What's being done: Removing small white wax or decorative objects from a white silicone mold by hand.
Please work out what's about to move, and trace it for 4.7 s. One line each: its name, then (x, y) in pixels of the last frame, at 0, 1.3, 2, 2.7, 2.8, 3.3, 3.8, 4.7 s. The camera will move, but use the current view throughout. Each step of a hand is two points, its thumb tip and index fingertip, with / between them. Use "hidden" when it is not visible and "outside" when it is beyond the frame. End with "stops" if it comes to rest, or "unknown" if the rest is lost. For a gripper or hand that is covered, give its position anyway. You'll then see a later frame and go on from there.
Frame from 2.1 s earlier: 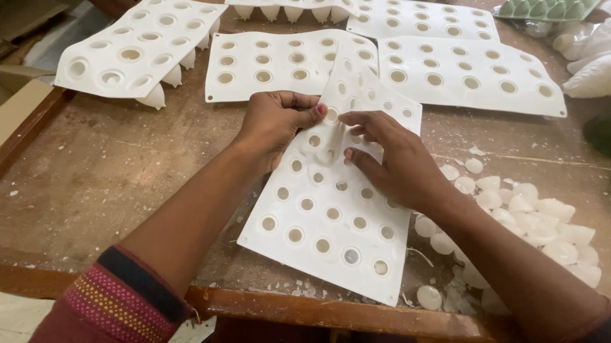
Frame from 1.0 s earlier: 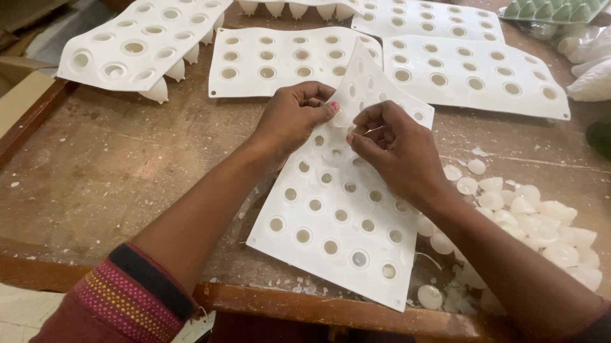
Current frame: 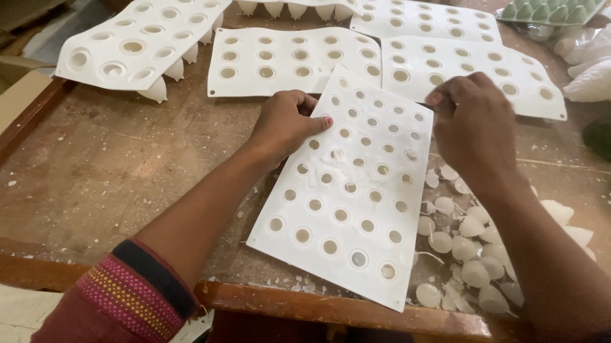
white silicone mold with many small cavities: (344, 181) (344, 184) (345, 180) (349, 179) (349, 179) (348, 179) (352, 179) (362, 179)
small white wax piece: hidden hidden hidden hidden hidden hidden (346, 123) (361, 125)
left hand: (331, 122)/(323, 117) (347, 119)/(345, 126) (344, 116)/(342, 127) (349, 118)/(350, 127) (350, 119)/(350, 127) (348, 117)/(349, 131) (341, 113)/(340, 118) (358, 115)/(358, 120)
right hand: (438, 96)/(434, 103) (358, 145)/(373, 117) (357, 138)/(360, 123) (360, 141)/(364, 131) (361, 139)/(364, 130) (357, 143)/(354, 126) (400, 115)/(420, 106) (366, 136)/(370, 118)

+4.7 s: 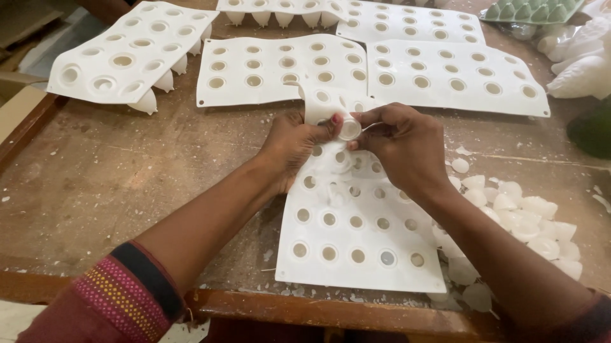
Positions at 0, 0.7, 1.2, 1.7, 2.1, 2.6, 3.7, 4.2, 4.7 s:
white silicone mold with many small cavities: (351, 183) (352, 181) (347, 181) (358, 182) (353, 176) (339, 169) (352, 169) (356, 174) (359, 175)
small white wax piece: (348, 129) (349, 136) (343, 142) hidden hidden hidden hidden hidden hidden
left hand: (344, 119)/(346, 124) (339, 127)/(349, 134) (344, 132)/(348, 136) (335, 114)/(333, 124) (327, 112)/(325, 100) (335, 118)/(327, 112) (345, 122)/(339, 125) (344, 122)/(339, 125) (356, 148)/(347, 136)
right hand: (354, 139)/(357, 121) (362, 137)/(357, 125) (355, 141)/(349, 130) (358, 144)/(337, 112) (379, 126)/(380, 117) (452, 135)/(419, 138) (364, 123)/(357, 121) (366, 123)/(361, 120) (365, 126)/(362, 131)

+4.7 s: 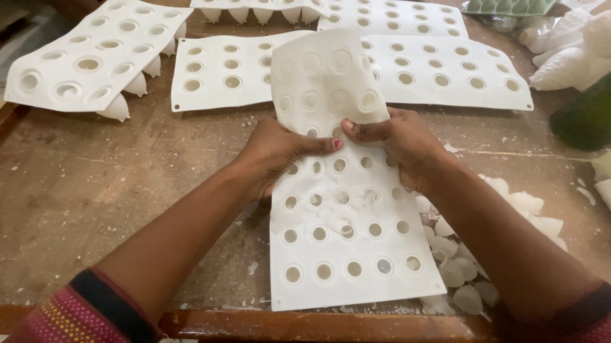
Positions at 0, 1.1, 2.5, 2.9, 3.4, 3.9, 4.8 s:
white silicone mold with many small cavities: (343, 176) (344, 179) (332, 172) (333, 177) (334, 180) (337, 183) (337, 193)
small white wax piece: hidden hidden (328, 130) (331, 128) (328, 130) (323, 135) (339, 143)
left hand: (337, 149)/(328, 137) (335, 150)/(334, 130) (307, 132)/(311, 122) (321, 136)/(318, 117) (320, 132)/(313, 120) (320, 133)/(322, 138) (334, 128)/(330, 126)
right hand: (346, 126)/(344, 130) (352, 133)/(345, 120) (358, 137)/(376, 130) (358, 144)/(352, 132) (360, 130)/(353, 125) (356, 124)/(355, 122) (347, 132)/(342, 129)

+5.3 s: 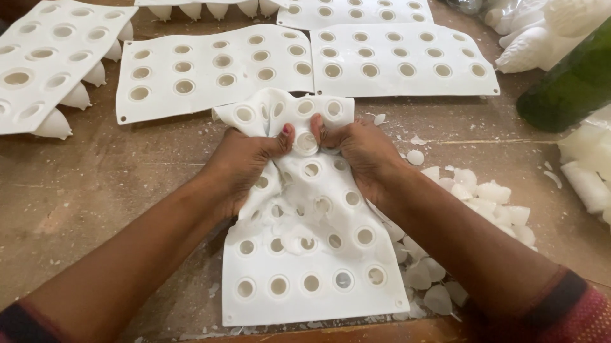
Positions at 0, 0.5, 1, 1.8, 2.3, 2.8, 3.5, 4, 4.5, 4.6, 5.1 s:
white silicone mold with many small cavities: (305, 200) (307, 202) (309, 202) (306, 193) (302, 181) (300, 193) (304, 195) (307, 195) (309, 194) (311, 193) (315, 195)
left hand: (298, 129)/(298, 133) (299, 130)/(300, 129) (298, 130)/(301, 130) (281, 133)/(277, 133) (258, 109)/(247, 109) (326, 115)/(342, 71) (308, 136)/(304, 112) (309, 136)/(308, 121) (306, 133)/(312, 124) (310, 129)/(313, 128) (310, 127)/(308, 132)
right hand: (309, 126)/(304, 131) (316, 134)/(306, 131) (306, 114)/(300, 131) (387, 111)/(392, 117) (328, 128)/(330, 112) (318, 139)/(339, 129) (322, 147)/(329, 120) (326, 144)/(330, 132) (330, 132)/(323, 132) (331, 129)/(324, 132) (328, 134)/(324, 132)

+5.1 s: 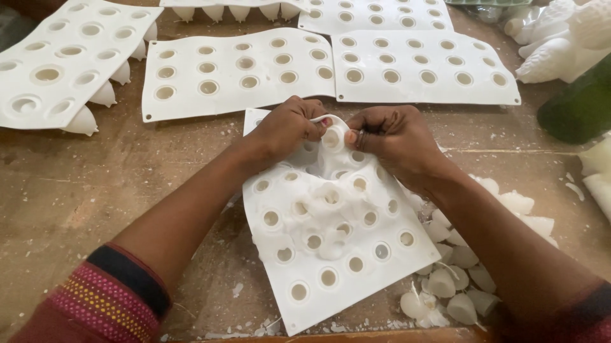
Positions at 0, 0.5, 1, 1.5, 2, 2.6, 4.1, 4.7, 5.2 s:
white silicone mold with many small cavities: (330, 200) (331, 201) (329, 199) (331, 200) (332, 200) (331, 194) (332, 185) (260, 174) (261, 171)
small white wax piece: (332, 138) (338, 136) (340, 129) (328, 108) hidden hidden hidden hidden hidden
left hand: (327, 132)/(325, 137) (339, 121)/(340, 117) (348, 122)/(340, 98) (333, 117)/(331, 98) (292, 105)/(276, 114) (280, 167)/(236, 176) (289, 180)/(274, 127) (219, 134)/(212, 92) (224, 123)/(209, 97)
right hand: (346, 140)/(342, 137) (353, 136)/(349, 135) (358, 129)/(353, 129) (360, 138)/(352, 126) (350, 129)/(352, 130) (381, 114)/(380, 108) unknown

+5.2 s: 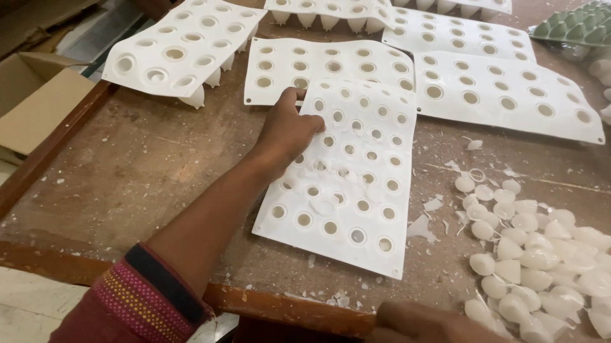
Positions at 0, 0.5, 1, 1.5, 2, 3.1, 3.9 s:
white silicone mold with many small cavities: (344, 173) (338, 175) (357, 180) (372, 162) (351, 154) (341, 169) (343, 172)
left hand: (322, 125)/(309, 100) (336, 124)/(317, 110) (351, 155)/(342, 110) (359, 134)/(347, 87) (339, 109)/(320, 82) (383, 146)/(387, 115) (388, 125)/(371, 137)
right hand: outside/(457, 336) (441, 182)/(443, 169) (403, 155)/(395, 135) (415, 150)/(405, 132) (407, 134)/(397, 135) (389, 160)/(384, 134) (387, 163)/(387, 154)

